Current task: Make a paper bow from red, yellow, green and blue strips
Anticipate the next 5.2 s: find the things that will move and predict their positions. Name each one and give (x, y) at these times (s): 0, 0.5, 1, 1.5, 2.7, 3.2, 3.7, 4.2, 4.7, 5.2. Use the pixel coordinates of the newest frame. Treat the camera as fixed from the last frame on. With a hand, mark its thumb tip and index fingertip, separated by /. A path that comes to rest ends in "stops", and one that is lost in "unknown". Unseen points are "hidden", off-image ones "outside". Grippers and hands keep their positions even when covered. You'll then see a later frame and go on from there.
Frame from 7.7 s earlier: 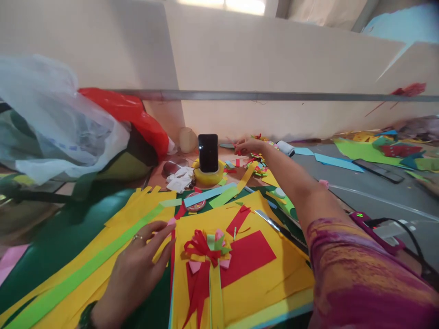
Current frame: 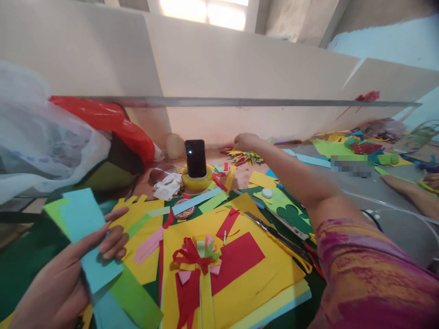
bunch of long green and blue paper strips: hidden (100, 260) (100, 272) (113, 250) (77, 288) stops
small light blue paper piece: hidden hidden hidden hidden hidden (242, 282) (243, 283) (237, 281) (221, 280) (231, 293)
right hand: (235, 149)/(239, 146) (199, 197)/(203, 193) (259, 286)/(246, 268) (241, 210)/(242, 208) (246, 216)/(248, 214) (263, 287)/(253, 280) (257, 279)/(252, 282) (247, 313)/(244, 316) (241, 314)/(227, 313) (253, 303)/(241, 312)

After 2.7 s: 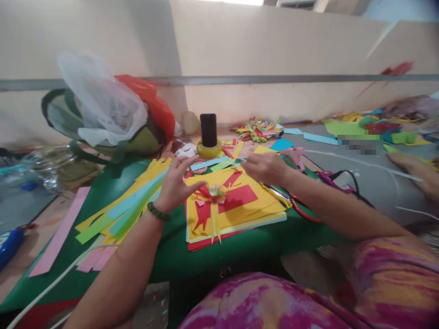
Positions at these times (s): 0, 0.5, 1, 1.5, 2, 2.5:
small light blue paper piece: hidden (237, 200) (239, 206) (234, 199) (224, 194) (229, 203)
left hand: (205, 179)/(200, 159) (231, 204)/(236, 206) (232, 207)/(233, 212) (236, 201)/(228, 193) (233, 199)/(231, 203) (231, 204)/(229, 208)
right hand: (244, 163)/(246, 165) (251, 203)/(245, 200) (249, 205)/(246, 208) (239, 213)/(237, 216) (235, 211)/(226, 207) (243, 207)/(235, 212)

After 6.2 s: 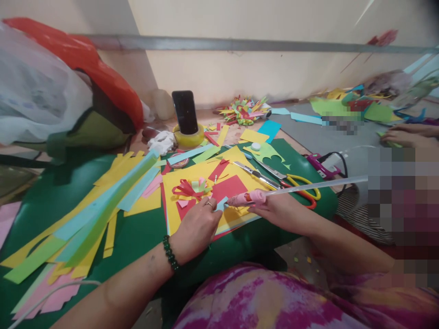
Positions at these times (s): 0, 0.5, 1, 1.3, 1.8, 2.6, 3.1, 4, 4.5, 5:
small light blue paper piece: (222, 204) (224, 204) (225, 203) (223, 203) (222, 205) (219, 204) (219, 203) (214, 201) (214, 195) (218, 199)
pink hot glue gun: (250, 198) (255, 201) (284, 167) (289, 136) (282, 142) stops
left hand: (216, 216)/(215, 223) (215, 216)/(215, 222) (220, 211)/(216, 213) (217, 211)/(213, 209) (216, 212)/(212, 210) (217, 212)/(215, 208) (212, 215)/(215, 215) (215, 200)/(209, 213) (216, 200)/(214, 210) (219, 206)/(217, 214)
right hand: (251, 206)/(237, 204) (252, 205)/(239, 205) (272, 168)/(270, 164) (276, 139)/(286, 154) (273, 153)/(282, 164) (233, 212)/(231, 195) (223, 200)/(217, 192) (228, 202)/(217, 206) (222, 197)/(224, 200) (218, 199)/(226, 200)

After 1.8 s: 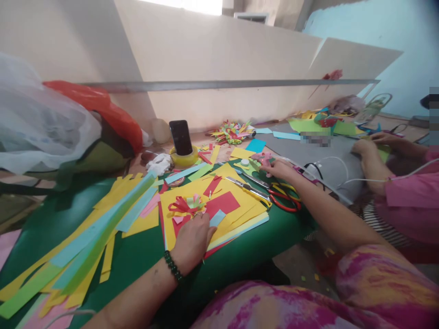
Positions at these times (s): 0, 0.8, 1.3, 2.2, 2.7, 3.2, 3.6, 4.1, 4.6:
small light blue paper piece: (217, 218) (214, 218) (215, 217) (208, 213) (208, 208) (212, 212) (212, 213) (213, 212) (212, 219)
left hand: (212, 226)/(208, 225) (213, 226)/(211, 222) (208, 230)/(211, 229) (209, 212)/(205, 225) (210, 212)/(209, 222) (213, 218)/(212, 226) (212, 219)/(213, 227) (217, 217)/(210, 217) (216, 215)/(209, 220)
right hand: (260, 167)/(269, 177) (228, 224)/(225, 209) (218, 214)/(212, 206) (221, 213)/(211, 218) (215, 209)/(217, 212) (212, 211)/(219, 212) (212, 213)/(220, 213) (212, 213)/(220, 207) (211, 217)/(216, 210)

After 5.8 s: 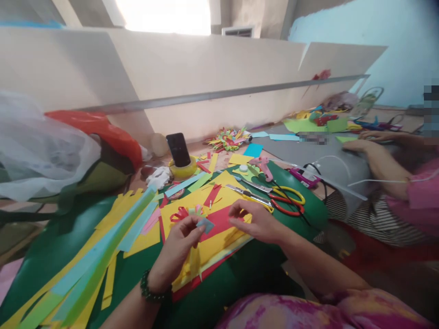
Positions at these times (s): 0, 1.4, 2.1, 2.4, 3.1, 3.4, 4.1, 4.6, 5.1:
small light blue paper piece: (205, 225) (195, 217) (199, 219) (215, 239) (213, 240) (211, 237) (210, 235) (208, 232) (208, 232)
pink hot glue gun: (263, 166) (263, 166) (274, 173) (274, 170) (283, 162) (281, 163) (278, 165) stops
left hand: (210, 226)/(205, 228) (197, 216)/(193, 217) (201, 218)/(196, 218) (219, 237)/(212, 236) (219, 239)/(211, 239) (215, 239)/(209, 236) (213, 235)/(209, 234) (211, 233)/(206, 232) (209, 232)/(204, 232)
right hand: (232, 217)/(232, 215) (289, 203)/(280, 188) (270, 174)/(278, 186) (271, 174)/(277, 180) (280, 170)/(284, 166) unknown

